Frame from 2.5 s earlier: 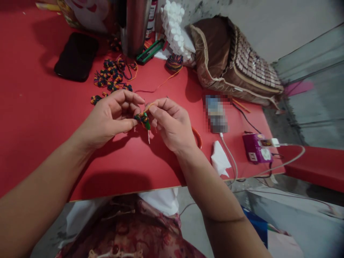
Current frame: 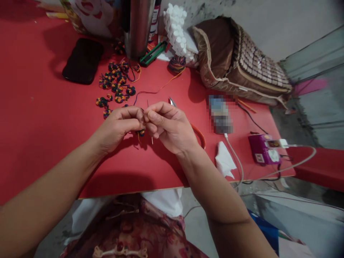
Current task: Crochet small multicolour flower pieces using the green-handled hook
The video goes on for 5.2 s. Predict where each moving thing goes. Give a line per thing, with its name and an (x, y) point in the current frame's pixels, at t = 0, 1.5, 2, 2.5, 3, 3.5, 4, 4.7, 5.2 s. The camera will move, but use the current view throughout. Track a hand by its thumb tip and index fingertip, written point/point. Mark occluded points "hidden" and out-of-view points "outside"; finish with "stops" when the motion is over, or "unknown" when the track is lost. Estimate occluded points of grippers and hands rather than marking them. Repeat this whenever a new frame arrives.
small multicolour crochet flower with orange yarn tails: (142, 129) (145, 119) (147, 118) (146, 121) (147, 114) (146, 117) (148, 114) (145, 118) (150, 113)
left hand: (146, 128)/(142, 127) (145, 128)/(147, 105) (151, 120)/(141, 116) (148, 123)/(142, 119) (150, 123)/(143, 103) (146, 120)/(142, 101) (150, 121)/(145, 100) (146, 119)/(142, 99) (152, 120)/(145, 107)
right hand: (144, 111)/(148, 113) (144, 117)/(151, 112) (144, 115)/(151, 105) (147, 118)/(149, 107) (147, 115)/(150, 104) (145, 119)/(146, 107) (145, 117)/(148, 106) (145, 120)/(148, 107) (151, 111)/(151, 103)

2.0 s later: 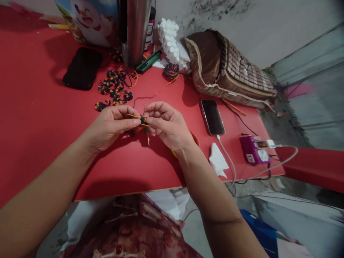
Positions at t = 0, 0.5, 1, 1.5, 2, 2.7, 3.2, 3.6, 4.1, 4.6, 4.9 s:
left hand: (146, 124)/(137, 119) (144, 126)/(138, 122) (146, 126)/(140, 108) (142, 124)/(139, 106) (146, 124)/(141, 104) (142, 122)/(139, 104) (148, 123)/(141, 111) (149, 125)/(139, 120) (145, 124)/(138, 112) stops

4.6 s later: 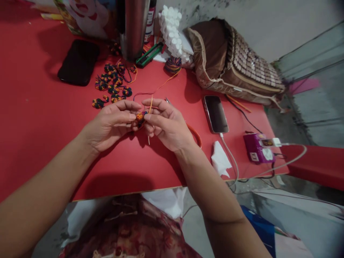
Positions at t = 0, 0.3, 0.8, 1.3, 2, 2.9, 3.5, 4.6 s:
left hand: (143, 119)/(137, 108) (140, 119)/(136, 107) (143, 114)/(139, 109) (141, 109)/(137, 109) (140, 115)/(136, 105) stops
right hand: (139, 115)/(143, 103) (137, 118)/(142, 107) (143, 111)/(146, 105) (136, 116)/(140, 111) (140, 120)/(143, 110) (135, 118)/(142, 111) (142, 111)/(147, 106) (137, 117)/(144, 108)

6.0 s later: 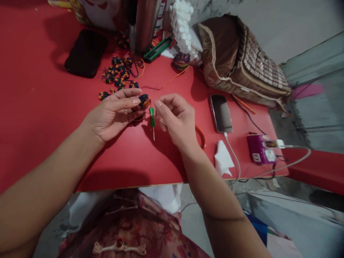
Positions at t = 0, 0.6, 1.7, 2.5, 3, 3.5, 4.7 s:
small multicolour crochet flower with orange yarn tails: (144, 102) (148, 107) (150, 108) (145, 110) (147, 110) (144, 108) (145, 106)
left hand: (140, 100)/(138, 93) (145, 105)/(145, 100) (153, 109)/(147, 102) (144, 108)/(137, 104) (148, 108)/(143, 108) (146, 104)/(143, 107) (147, 106)/(143, 105)
right hand: (148, 101)/(152, 107) (148, 101)/(154, 111) (145, 101)/(151, 110) (147, 110)/(154, 107) (150, 108)/(156, 106) (143, 110)/(148, 108) (141, 107)/(151, 107)

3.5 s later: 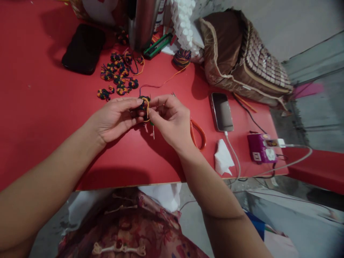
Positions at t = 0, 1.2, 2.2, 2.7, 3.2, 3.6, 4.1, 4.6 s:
small multicolour crochet flower with orange yarn tails: (144, 105) (145, 104) (147, 110) (144, 107) (144, 109) (147, 112) (150, 110) (145, 110)
left hand: (146, 101)/(143, 105) (147, 104)/(143, 103) (150, 109)/(144, 108) (146, 106)/(140, 108) (146, 108)/(139, 108) (151, 103)/(148, 104) (156, 106)/(144, 104) (153, 116)/(145, 106)
right hand: (143, 108)/(148, 106) (141, 105)/(151, 105) (146, 110)/(152, 113) (138, 108)/(148, 110) (147, 113)/(150, 116) (145, 109)/(154, 108) (151, 104)/(155, 94) (146, 106)/(152, 96)

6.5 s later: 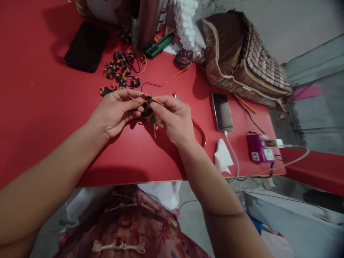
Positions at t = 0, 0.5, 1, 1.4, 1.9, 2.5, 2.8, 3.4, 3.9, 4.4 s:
small multicolour crochet flower with orange yarn tails: (147, 102) (149, 105) (153, 110) (149, 108) (144, 103) (149, 105) (149, 108) (149, 114) (150, 114) (148, 103)
left hand: (145, 100)/(140, 96) (152, 104)/(145, 96) (150, 109)/(146, 99) (149, 103)/(147, 95) (142, 104)/(146, 93) (155, 100)/(147, 106) (156, 106)/(150, 98) (159, 117)/(156, 118) (156, 119)/(153, 123) (155, 104)/(148, 104)
right hand: (146, 100)/(149, 103) (148, 102)/(156, 103) (152, 114)/(159, 110) (147, 109)/(154, 108) (148, 109)/(142, 106) (153, 95)/(157, 96) (150, 99)/(152, 100) (153, 96)/(157, 104) (161, 91)/(166, 102) (159, 92)/(161, 100)

